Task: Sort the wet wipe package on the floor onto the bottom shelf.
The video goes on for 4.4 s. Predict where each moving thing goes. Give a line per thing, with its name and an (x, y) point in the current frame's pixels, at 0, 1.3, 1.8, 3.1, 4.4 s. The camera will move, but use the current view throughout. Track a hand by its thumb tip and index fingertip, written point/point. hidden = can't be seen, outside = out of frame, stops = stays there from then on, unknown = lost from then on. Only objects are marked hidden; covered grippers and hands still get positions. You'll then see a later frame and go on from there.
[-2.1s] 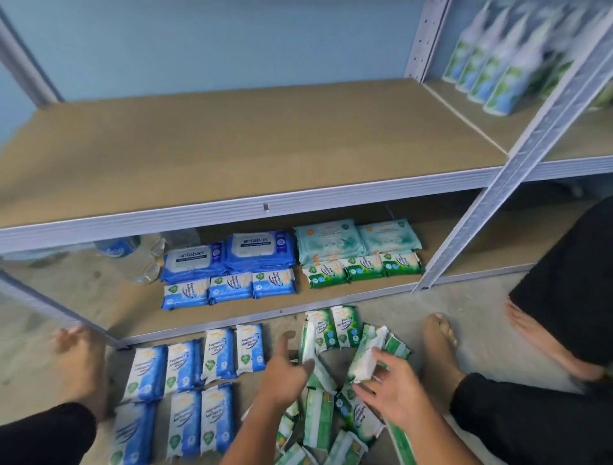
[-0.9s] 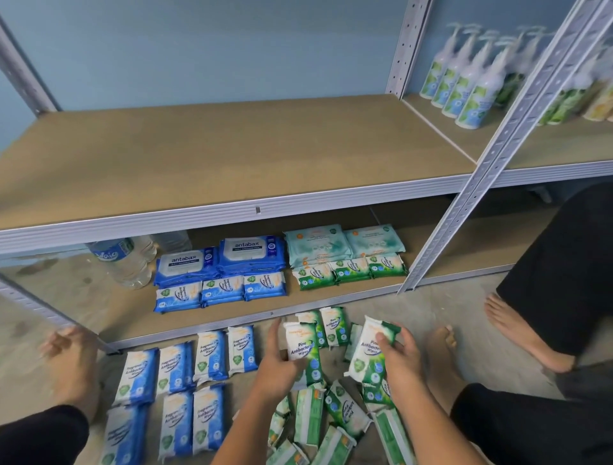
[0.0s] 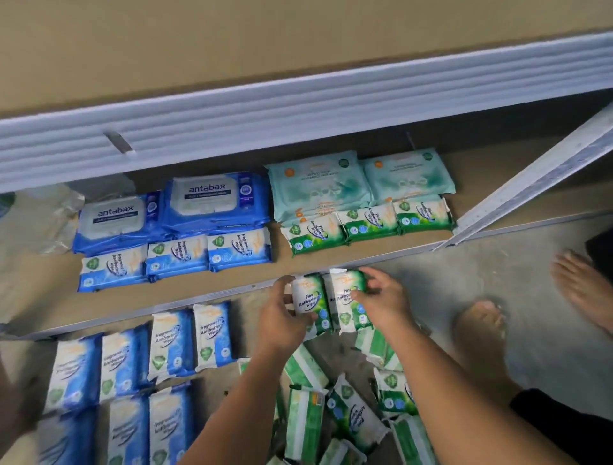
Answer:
small green and white wipe pack: (305, 424) (305, 424) (307, 413) (288, 421) (351, 368)
small green and white wipe pack: (357, 413) (357, 413) (345, 405) (414, 437) (431, 349)
left hand: (316, 315)/(296, 277) (283, 394)/(279, 380) (312, 436)/(283, 416) outside/(298, 454) (357, 402)/(332, 384)
right hand: (351, 292)/(359, 267) (365, 369)/(357, 358) (352, 438)/(365, 402) outside/(422, 454) (438, 344)/(460, 315)

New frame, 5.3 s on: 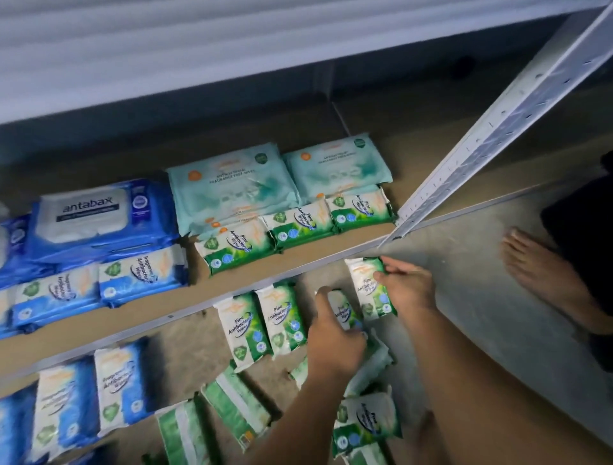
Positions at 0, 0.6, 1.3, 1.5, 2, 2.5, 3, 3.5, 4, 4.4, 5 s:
small green and white wipe pack: (342, 312) (325, 286) (320, 289) (321, 297) (321, 297) (321, 297) (321, 297) (321, 297) (321, 297) (321, 297) hidden
small green and white wipe pack: (371, 287) (358, 284) (351, 284) stops
small green and white wipe pack: (303, 372) (303, 372) (303, 372) (303, 372) (327, 370) (306, 403) outside outside outside outside (321, 310)
small green and white wipe pack: (370, 364) (370, 364) (370, 364) (370, 364) (361, 376) (358, 381) outside outside outside outside (396, 311)
left hand: (359, 326)/(335, 287) (336, 302)/(316, 260) (341, 302)/(315, 273) (334, 322)/(314, 316) (337, 391)/(311, 354) (316, 416)/(301, 365) outside outside outside outside (325, 307)/(295, 285)
right hand: (373, 277)/(382, 260) (366, 277)/(373, 259) (356, 291)/(362, 267) (375, 297)/(377, 279) (398, 383)/(363, 332) (382, 380)/(365, 343) outside outside outside/(370, 428) (385, 457)/(400, 385) (396, 314)/(394, 273)

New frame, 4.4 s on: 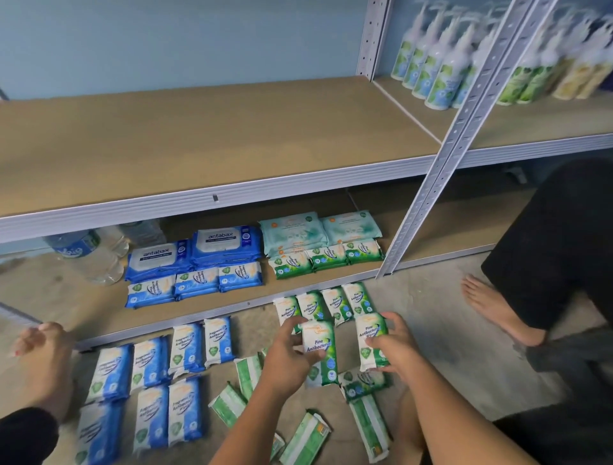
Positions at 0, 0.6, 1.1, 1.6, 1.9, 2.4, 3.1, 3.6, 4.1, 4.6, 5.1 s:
small green and white wipe pack: (320, 352) (339, 299) stops
small green and white wipe pack: (373, 341) (381, 304) (365, 297) stops
small green and white wipe pack: (275, 445) (275, 445) (275, 445) (275, 445) (275, 445) (275, 445) (262, 436) (265, 431) (259, 411) (269, 392) (270, 398)
small green and white wipe pack: (306, 439) (306, 439) (306, 439) (306, 439) (306, 439) (306, 439) (300, 449) (305, 452) (316, 419) (320, 385) (340, 379)
left hand: (324, 353)/(309, 322) (341, 297)/(324, 285) (343, 295)/(321, 282) (341, 295)/(322, 285) (298, 313)/(290, 309) (244, 412)/(242, 400) (272, 456)/(250, 420) (277, 448)/(257, 420) (273, 423)/(257, 405) (267, 383)/(274, 369) (277, 371)/(272, 361)
right hand: (368, 346)/(376, 317) (382, 308)/(382, 285) (364, 301)/(368, 279) (361, 297)/(367, 280) (364, 300)/(375, 288) (344, 379)/(347, 377) (305, 415)/(331, 402) (296, 425)/(317, 404) (309, 404)/(318, 395) (321, 372)/(323, 365) (331, 383)/(332, 364)

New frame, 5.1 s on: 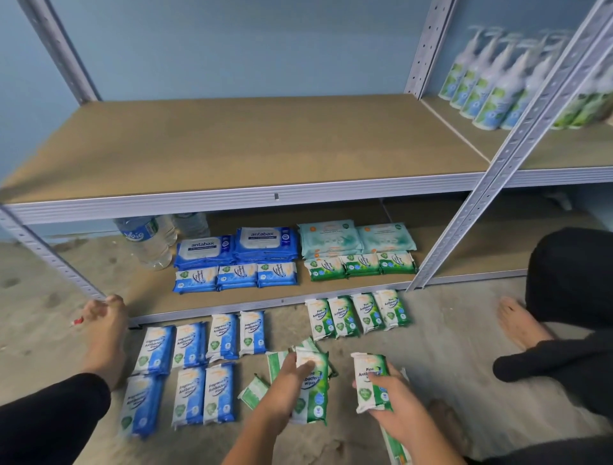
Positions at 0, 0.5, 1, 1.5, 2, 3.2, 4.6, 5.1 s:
small green and white wipe pack: (310, 386) (324, 382) (329, 363) (331, 357) (330, 358) stops
small green and white wipe pack: (372, 382) (370, 376) (365, 358) (354, 359) (351, 359) (350, 351) stops
small green and white wipe pack: (255, 393) (255, 393) (255, 393) (255, 393) (255, 393) (265, 397) (267, 398) (285, 390)
small green and white wipe pack: (314, 349) (314, 349) (314, 349) (299, 354) (295, 351) (303, 365) (299, 386) (329, 372)
left hand: (314, 364)/(309, 355) (330, 360)/(325, 360) (332, 349)/(328, 350) (326, 351)/(318, 338) (334, 373)/(324, 345) (264, 393)/(258, 390) (277, 387)/(258, 380) (278, 384)/(289, 377)
right hand: (364, 384)/(364, 366) (365, 374)/(373, 348) (368, 347)/(363, 337) (362, 353)/(357, 338) (350, 357)/(357, 337) (323, 378)/(324, 367) (299, 394)/(308, 363) (332, 388)/(337, 362)

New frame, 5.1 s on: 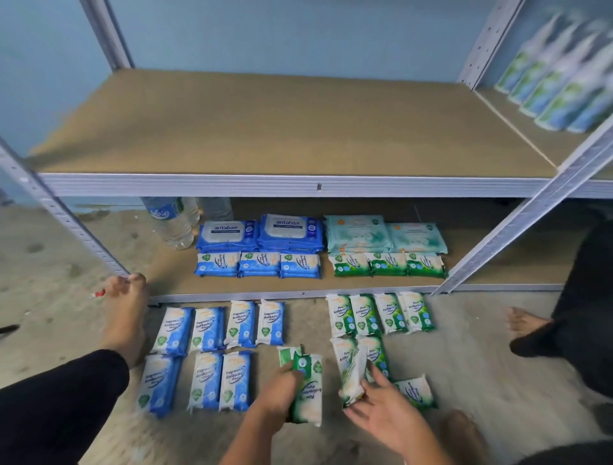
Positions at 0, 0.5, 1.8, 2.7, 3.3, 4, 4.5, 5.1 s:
small green and white wipe pack: (306, 388) (315, 390) (352, 362) (349, 358) stops
small green and white wipe pack: (353, 375) (373, 371) (392, 360) (373, 358) stops
small green and white wipe pack: (289, 356) (289, 356) (289, 356) (289, 356) (294, 357) (293, 363) (295, 362) (321, 374)
small green and white wipe pack: (415, 392) (415, 392) (415, 392) (415, 392) (415, 392) (410, 392) (411, 388) (415, 380)
left hand: (301, 382)/(312, 377) (308, 390)/(319, 377) (350, 365)/(346, 339) (349, 357)/(339, 333) (313, 371)/(306, 361) (304, 368)/(277, 366) (305, 372)/(282, 368) (318, 382)/(321, 383)
right hand: (357, 393)/(361, 365) (383, 394)/(374, 364) (396, 356)/(399, 335) (382, 353)/(383, 341) (388, 376)/(386, 367) (402, 377)/(433, 389) (398, 382)/(418, 391) (402, 394)/(416, 388)

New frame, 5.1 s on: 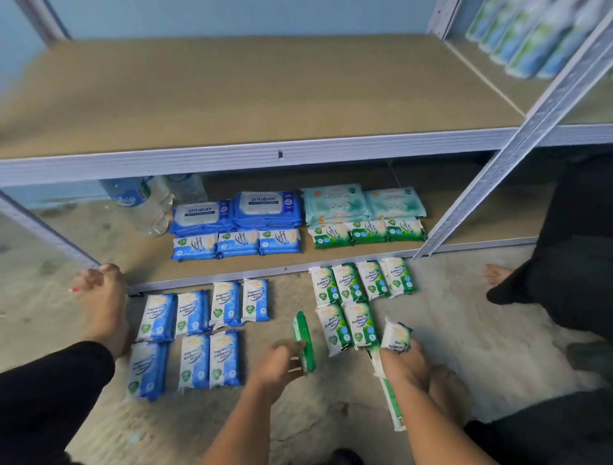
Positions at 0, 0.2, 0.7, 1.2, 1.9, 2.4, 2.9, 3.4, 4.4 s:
small green and white wipe pack: (304, 342) (300, 347) (306, 345) (323, 356) (387, 314) (389, 316) (387, 316) stops
small green and white wipe pack: (396, 338) (387, 353) (380, 363) (387, 363) (432, 314) (416, 321) (410, 314) stops
left hand: (301, 350)/(305, 351) (297, 352)/(307, 353) (308, 351)/(308, 336) (322, 351)/(312, 332) (384, 311)/(387, 288) (386, 314)/(384, 290) (393, 319)/(382, 297) (380, 344)/(384, 335) (390, 363)/(386, 340)
right hand: (383, 353)/(397, 346) (374, 357)/(385, 356) (367, 370)/(384, 339) (391, 376)/(400, 343) (437, 325)/(440, 297) (425, 325)/(424, 304) (417, 320)/(416, 304) (428, 334)/(429, 325) (397, 416)/(415, 402)

